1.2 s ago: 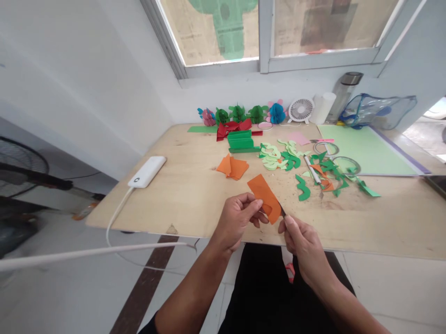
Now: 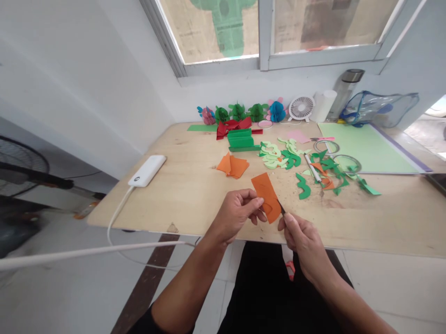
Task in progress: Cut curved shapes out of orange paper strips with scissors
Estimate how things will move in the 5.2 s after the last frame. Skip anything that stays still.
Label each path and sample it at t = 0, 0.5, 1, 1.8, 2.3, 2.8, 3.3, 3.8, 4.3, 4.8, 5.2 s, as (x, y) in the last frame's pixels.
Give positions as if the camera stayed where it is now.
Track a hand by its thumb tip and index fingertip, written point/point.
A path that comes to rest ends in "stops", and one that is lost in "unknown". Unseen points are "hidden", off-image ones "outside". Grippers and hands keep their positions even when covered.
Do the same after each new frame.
orange paper strip with drawn curves: (267, 197) (267, 198) (268, 199) (267, 199) (268, 200) (268, 201) (267, 201) (268, 202) (265, 200) (271, 206) (272, 207)
small dark scissors: (284, 212) (283, 212) (283, 211) (281, 211) (281, 211) (279, 212) (279, 212) (280, 212) (295, 209) (297, 206) (297, 209)
left hand: (267, 200)/(262, 209) (267, 201)/(263, 209) (267, 200)/(262, 209) (266, 201)/(261, 209) (265, 201)/(259, 209) (267, 203)/(259, 212) (264, 203)/(258, 212) (266, 203)/(259, 212) (264, 203)/(259, 212) (271, 211)/(268, 219) (272, 211)/(268, 218)
right hand: (285, 213)/(280, 231) (284, 213)/(280, 233) (284, 213)/(281, 233) (283, 213)/(280, 233) (283, 213)/(281, 233) (281, 212)/(281, 234) (281, 213)/(283, 234) (280, 214)/(285, 235) (296, 213)/(288, 225) (288, 212)/(282, 219) (282, 215)/(283, 222)

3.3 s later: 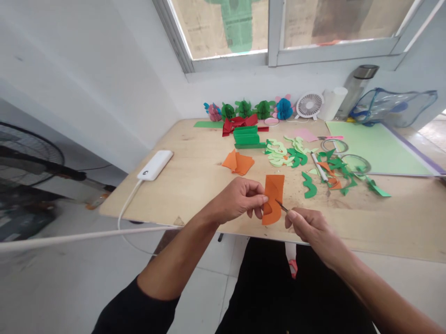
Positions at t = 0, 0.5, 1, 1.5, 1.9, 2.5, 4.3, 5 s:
orange paper strip with drawn curves: (273, 199) (274, 199) (271, 198) (277, 204) (277, 204) (276, 201) (286, 221) (276, 212)
small dark scissors: (285, 210) (285, 210) (301, 207) (303, 204) (304, 208) (304, 212) (300, 206) (304, 224)
left hand: (271, 200)/(264, 209) (272, 201)/(265, 209) (270, 200)/(265, 208) (277, 208)/(273, 216) (278, 208)/(273, 215) (276, 206)/(269, 213) (284, 212)/(281, 217) (272, 205)/(267, 213)
right hand: (287, 211)/(288, 232) (286, 212)/(290, 233) (303, 211)/(293, 223) (294, 210)/(288, 217) (288, 213)/(289, 220) (288, 217)/(290, 221) (284, 213)/(288, 219) (307, 222)/(300, 240)

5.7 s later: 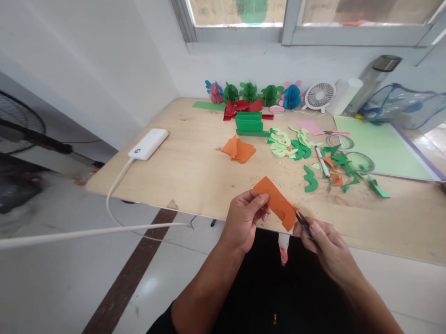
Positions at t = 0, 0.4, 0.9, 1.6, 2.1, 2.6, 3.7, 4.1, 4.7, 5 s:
orange paper strip with drawn curves: (277, 202) (277, 206) (284, 211) (287, 212) (289, 212) (291, 212) (290, 207) stops
small dark scissors: (303, 223) (303, 222) (303, 220) (295, 213) (295, 209) (294, 209) (291, 210) (291, 214) stops
left hand: (272, 196)/(266, 203) (272, 197)/(269, 205) (279, 201)/(278, 208) (280, 201)/(279, 211) (282, 202)/(280, 215) (282, 202)/(280, 214) (278, 200)/(280, 209) (279, 199)/(279, 212) stops
right hand: (308, 221)/(296, 239) (307, 221)/(313, 249) (302, 219)/(312, 246) (298, 218)/(306, 242) (295, 218)/(300, 243) (297, 217)/(295, 239) (291, 213)/(294, 236) stops

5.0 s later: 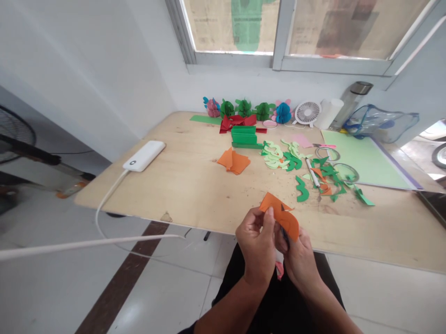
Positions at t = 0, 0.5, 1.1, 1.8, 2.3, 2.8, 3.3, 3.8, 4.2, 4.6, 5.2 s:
orange paper strip with drawn curves: (282, 215) (281, 214) (281, 214) (281, 213) (286, 201) (286, 167) (283, 156) (282, 157) (281, 157) stops
small dark scissors: (284, 224) (284, 222) (285, 222) (285, 214) (290, 202) (289, 167) (286, 157) stops
left hand: (271, 209)/(271, 221) (272, 207)/(271, 220) (273, 207)/(270, 221) (275, 206)/(271, 218) (281, 195)/(277, 203) (282, 161)/(277, 170) (280, 151)/(276, 158) (279, 152)/(274, 161) stops
right hand: (283, 221)/(286, 244) (284, 220)/(287, 244) (285, 221)/(286, 243) (285, 221)/(280, 236) (290, 209)/(283, 222) (290, 175)/(284, 187) (287, 165)/(283, 175) (284, 169)/(279, 178) (284, 170)/(280, 178) (284, 171)/(281, 179) (285, 166)/(287, 182)

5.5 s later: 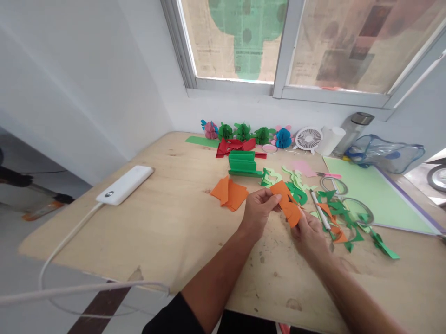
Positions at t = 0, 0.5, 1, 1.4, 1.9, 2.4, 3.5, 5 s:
orange paper strip with drawn curves: (286, 202) (283, 205) (281, 208) (281, 208) (281, 208) (281, 208) (280, 209) (280, 215)
small dark scissors: (292, 201) (289, 204) (288, 206) (288, 208) (288, 208) (288, 207) (287, 209) (287, 213)
left hand: (283, 195)/(280, 201) (281, 196)/(277, 202) (281, 198)/(276, 204) (280, 199)/(277, 203) (280, 199)/(276, 204) (280, 199)/(276, 203) (280, 201)/(276, 204) (281, 207)/(274, 209)

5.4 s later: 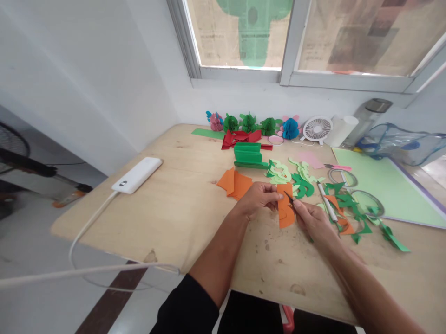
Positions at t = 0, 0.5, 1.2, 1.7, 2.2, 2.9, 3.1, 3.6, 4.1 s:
left hand: (288, 197)/(279, 200) (288, 199)/(280, 201) (288, 198)/(279, 200) (289, 198)/(279, 200) (290, 204)/(281, 205) (290, 202)/(281, 204) (289, 200)/(279, 201) (293, 205)/(282, 206) (291, 204)/(282, 205)

